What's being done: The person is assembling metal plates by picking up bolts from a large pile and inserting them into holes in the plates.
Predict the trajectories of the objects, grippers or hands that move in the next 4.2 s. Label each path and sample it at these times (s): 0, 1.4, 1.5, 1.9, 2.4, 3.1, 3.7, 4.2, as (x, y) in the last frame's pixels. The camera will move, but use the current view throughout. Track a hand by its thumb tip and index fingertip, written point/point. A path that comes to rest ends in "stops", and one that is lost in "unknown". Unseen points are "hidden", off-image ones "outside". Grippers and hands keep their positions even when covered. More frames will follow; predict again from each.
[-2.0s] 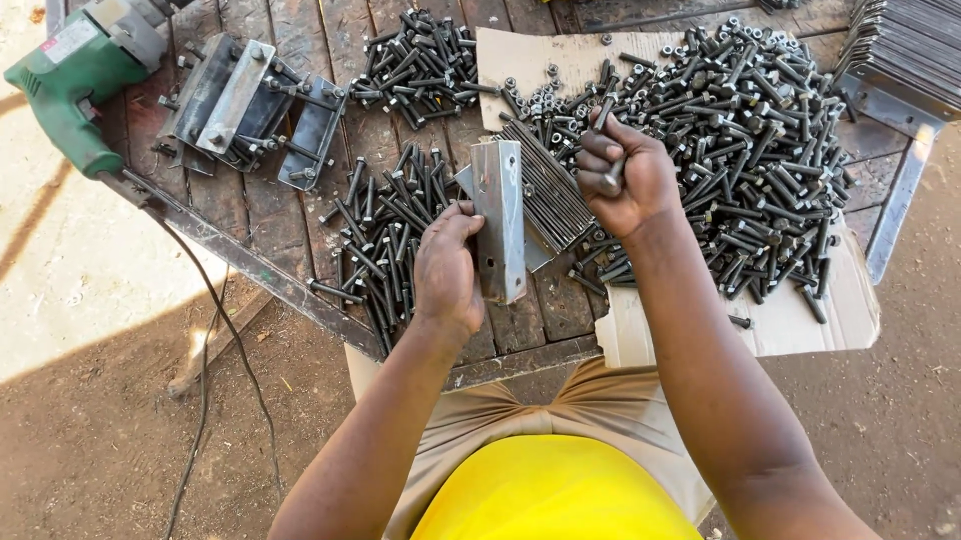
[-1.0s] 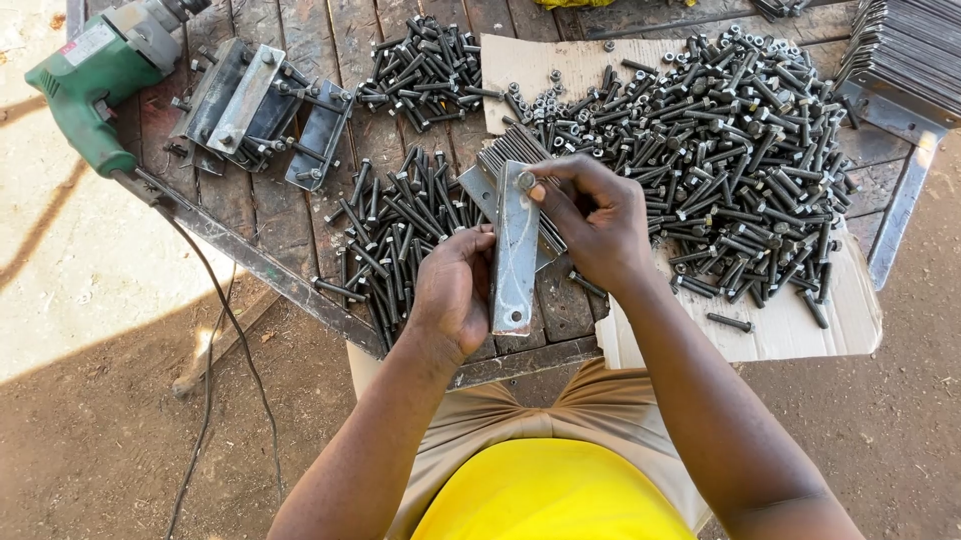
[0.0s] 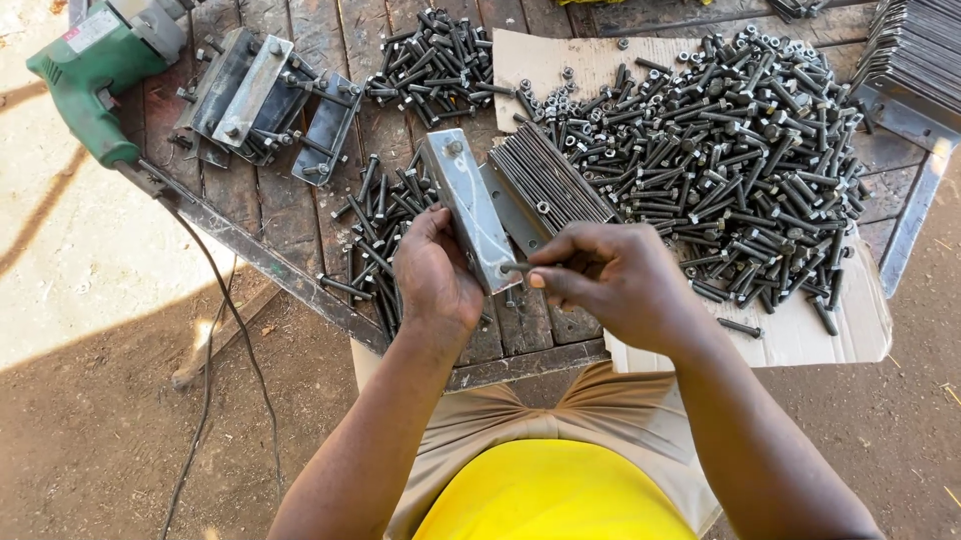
steel angle bracket: (473, 210) (471, 221) (483, 234) (485, 224) (488, 222) (506, 206) stops
dark hex bolt: (453, 148) (470, 169) (471, 170) (473, 165) (494, 182) (518, 200) (512, 187) (506, 189)
dark hex bolt: (526, 267) (509, 280) (505, 293) (511, 297) (507, 300) hidden hidden hidden
small hex nut: (542, 207) hidden hidden (550, 179) (525, 181) (550, 205) (541, 190) (530, 199)
left hand: (447, 218)/(451, 206) (477, 207)/(418, 141) (469, 213)/(437, 148) (479, 194)/(413, 149) (479, 203)/(450, 146) (497, 216)/(480, 152) (493, 205)/(480, 142) (494, 205)/(478, 144)
right hand: (544, 279)/(541, 271) (542, 220)/(543, 196) (540, 220)/(540, 205) (543, 195)/(553, 171) (525, 194)/(530, 169) (561, 176)/(544, 234) (578, 188)/(566, 185) (545, 204)/(553, 201)

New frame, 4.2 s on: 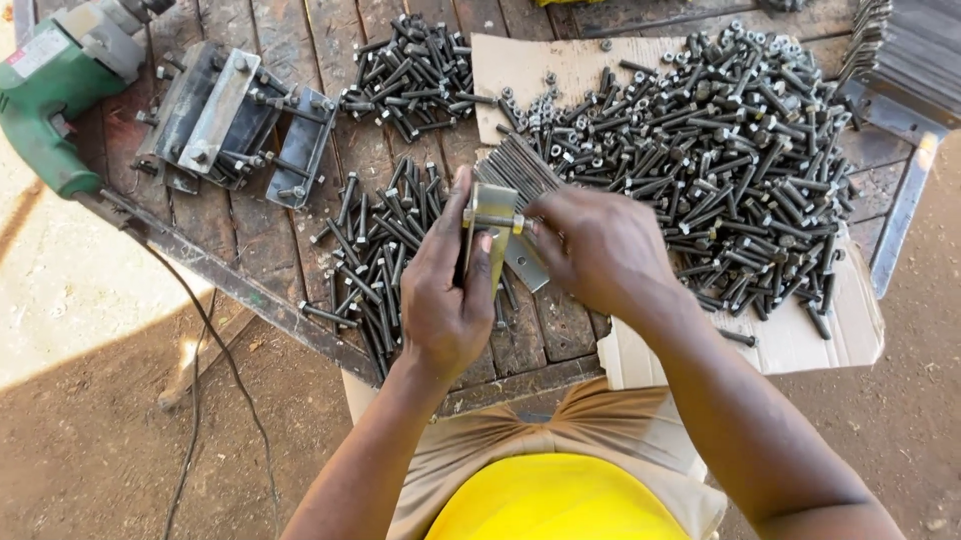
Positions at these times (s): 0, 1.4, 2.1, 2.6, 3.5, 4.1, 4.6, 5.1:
steel angle bracket: (490, 233) (424, 214) (445, 234) (451, 233) (452, 226) (401, 219) (424, 255) (445, 262)
dark hex bolt: (493, 220) (396, 171) (433, 199) (445, 204) (447, 201) (377, 177) (416, 189) hidden
dark hex bolt: hidden (475, 292) (484, 321) (489, 315) (464, 305) (449, 300) (462, 320) hidden
small hex nut: (518, 224) (421, 161) (461, 192) (478, 200) (479, 198) (404, 167) (436, 186) hidden
small hex nut: hidden (508, 276) (509, 306) (508, 313) (502, 304) (467, 290) (474, 314) hidden
left hand: (481, 238)/(461, 175) (405, 203)/(353, 137) (438, 234)/(388, 150) (462, 225)/(400, 149) (464, 220)/(400, 146) (408, 200)/(323, 146) (400, 234)/(409, 189) (429, 240)/(449, 222)
right hand: (535, 226)/(543, 222) (512, 298)/(524, 276) (511, 312)/(514, 308) (550, 303)/(524, 298) (527, 307)/(520, 305) (497, 299)/(510, 278) (500, 295)/(521, 290) (524, 291)/(505, 299)

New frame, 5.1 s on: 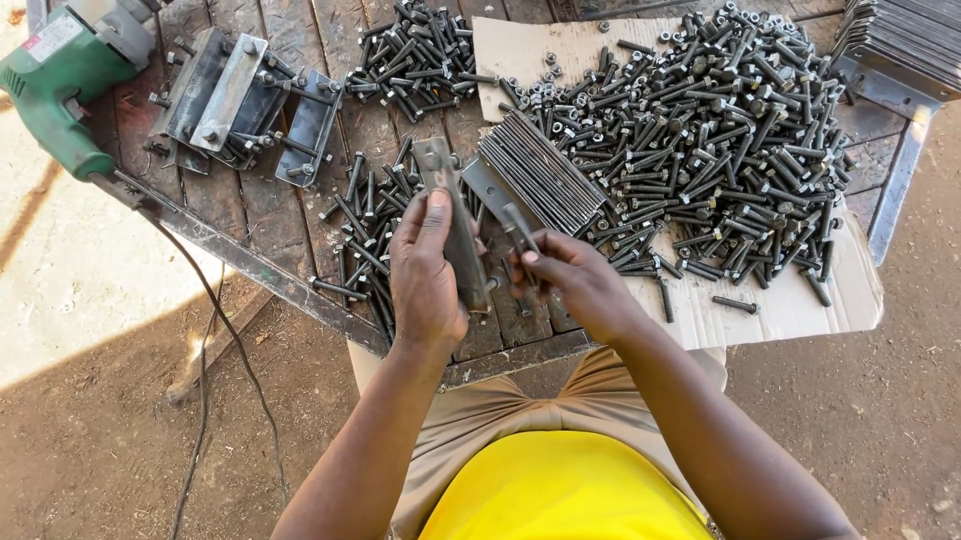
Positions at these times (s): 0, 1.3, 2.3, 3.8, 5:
steel angle bracket: (453, 225) (508, 248) (487, 215) (476, 222) (491, 263)
long dark hex bolt: (520, 228) (527, 218) (471, 183) (502, 171) (521, 216)
long dark hex bolt: (521, 258) (533, 237) (537, 257) (522, 243) (532, 284)
left hand: (438, 202)/(456, 186) (495, 228)/(492, 195) (475, 205)/(459, 175) (430, 178)/(448, 163) (453, 211)/(470, 199)
right hand: (530, 258)/(511, 266) (531, 243)/(529, 213) (539, 265)/(540, 254) (548, 63)/(554, 60) (547, 200)/(537, 227)

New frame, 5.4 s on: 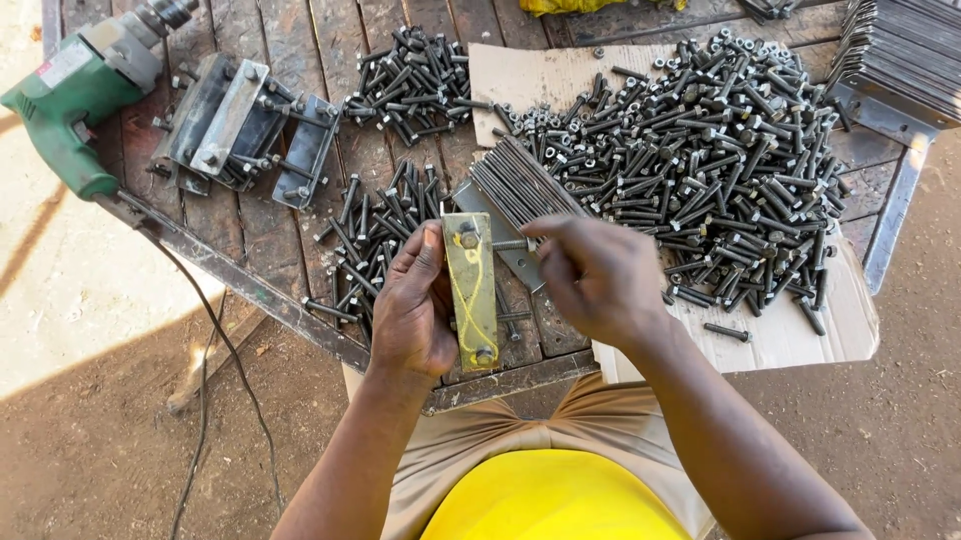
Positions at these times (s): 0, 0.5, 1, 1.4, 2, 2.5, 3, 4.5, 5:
steel angle bracket: (471, 291) (475, 289) (473, 295) (481, 299) (438, 280) stops
long dark hex bolt: (510, 245) (516, 242) (511, 248) (515, 252) (460, 225) (458, 223) (465, 225) stops
long dark hex bolt: (514, 315) (519, 315) (518, 321) (524, 322) (500, 301) (501, 299) (503, 300) (509, 315) (502, 311)
small hex nut: (532, 245) (535, 242) (529, 249) (510, 237) (480, 219) (477, 216) (482, 219) (496, 223) (492, 218)
left hand: (432, 239)/(454, 226) (440, 235)/(459, 219) (440, 235)/(462, 218) (444, 242)/(464, 227) (398, 237)/(422, 225) (399, 237)/(418, 229) (400, 229)/(417, 223) (410, 229)/(435, 221) (407, 228)/(427, 225)
right hand: (551, 251)/(525, 238) (533, 256)/(538, 261) (525, 256)/(523, 239) (530, 241)/(526, 269) (529, 324)/(505, 280) (522, 299)/(519, 276) (528, 306)/(510, 284) (532, 313)/(522, 308) (531, 311)/(517, 309)

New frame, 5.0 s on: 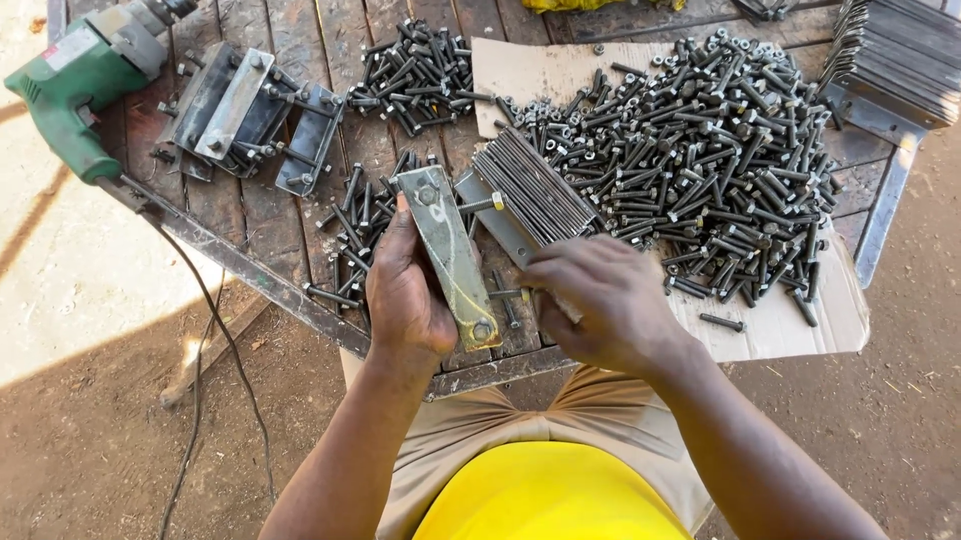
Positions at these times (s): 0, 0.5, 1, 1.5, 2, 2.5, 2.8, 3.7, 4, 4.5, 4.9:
steel angle bracket: (449, 258) (461, 264) (473, 272) (472, 269) (334, 136) (216, 46) (232, 61) (219, 89) stops
long dark hex bolt: (476, 206) (496, 215) (509, 234) (502, 232) hidden hidden hidden hidden hidden hidden hidden
small hex nut: (497, 201) (514, 214) (527, 237) hidden hidden hidden hidden hidden hidden hidden hidden
left hand: (414, 209)/(433, 207) (415, 210)/(441, 204) (440, 212)/(465, 202) (445, 207)/(477, 202) (380, 151)/(314, 121) (257, 78)/(193, 50) (244, 81)/(216, 57) (371, 215)/(393, 195) (364, 219)/(393, 217) (391, 216)/(405, 205) (492, 189)/(491, 192)
right hand: (534, 293)/(521, 291) (555, 239)/(536, 222) (530, 252)/(542, 252) (520, 229)/(517, 273) (527, 198)/(486, 262) (482, 227)/(461, 268) (455, 231)/(440, 270) (429, 232)/(432, 221) (421, 241)/(421, 223) (417, 235)/(424, 223) (563, 170)/(551, 165)

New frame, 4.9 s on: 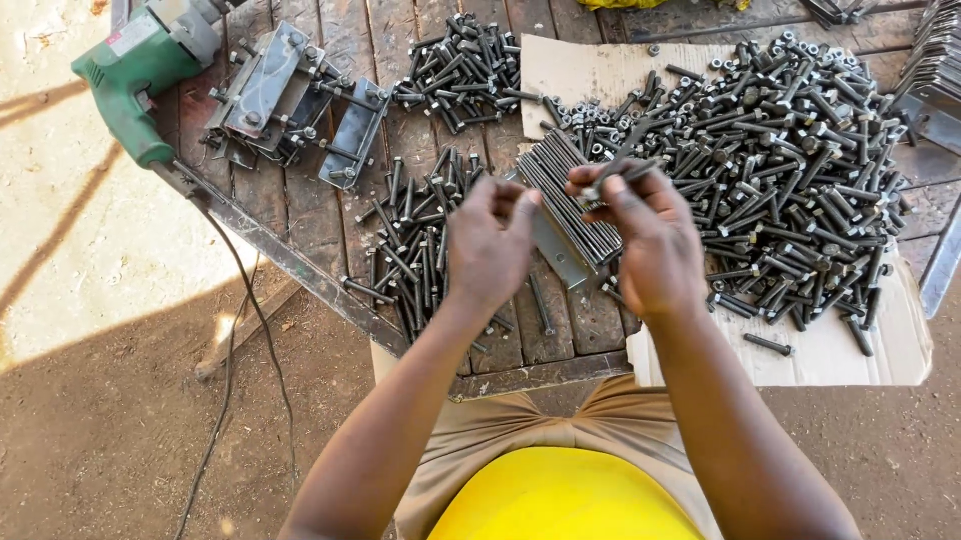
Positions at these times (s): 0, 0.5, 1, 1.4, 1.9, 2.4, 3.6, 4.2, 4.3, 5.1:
steel angle bracket: (551, 234) (539, 228) (536, 238) (555, 256) (537, 263) (535, 276) (557, 311) (554, 315) (549, 310) (533, 274)
long dark hex bolt: (613, 165) (639, 186) (584, 218) (585, 243) (528, 226) (543, 264) (575, 271) (575, 274) (570, 269) (553, 231)
long dark hex bolt: (634, 174) (676, 204) (647, 232) (633, 248) (580, 306) (573, 363) (602, 349) (596, 352) (591, 352) (571, 311)
left hand: (534, 196)/(532, 198) (527, 225)/(524, 220) (509, 237)/(516, 220) (531, 250)/(546, 240) (527, 249)/(522, 250) (540, 279)/(538, 273) (555, 269)/(565, 270) (540, 269)/(555, 277) (531, 266)/(550, 275) (523, 234)/(530, 231)
right hand: (612, 181)/(599, 176) (653, 217)/(648, 214) (626, 228)/(623, 233) (599, 252)/(622, 256) (597, 315)/(586, 305) (562, 370)/(575, 347) (709, 290)/(721, 298) (701, 277)/(716, 278) (729, 255)/(718, 244) (627, 124)/(639, 131)

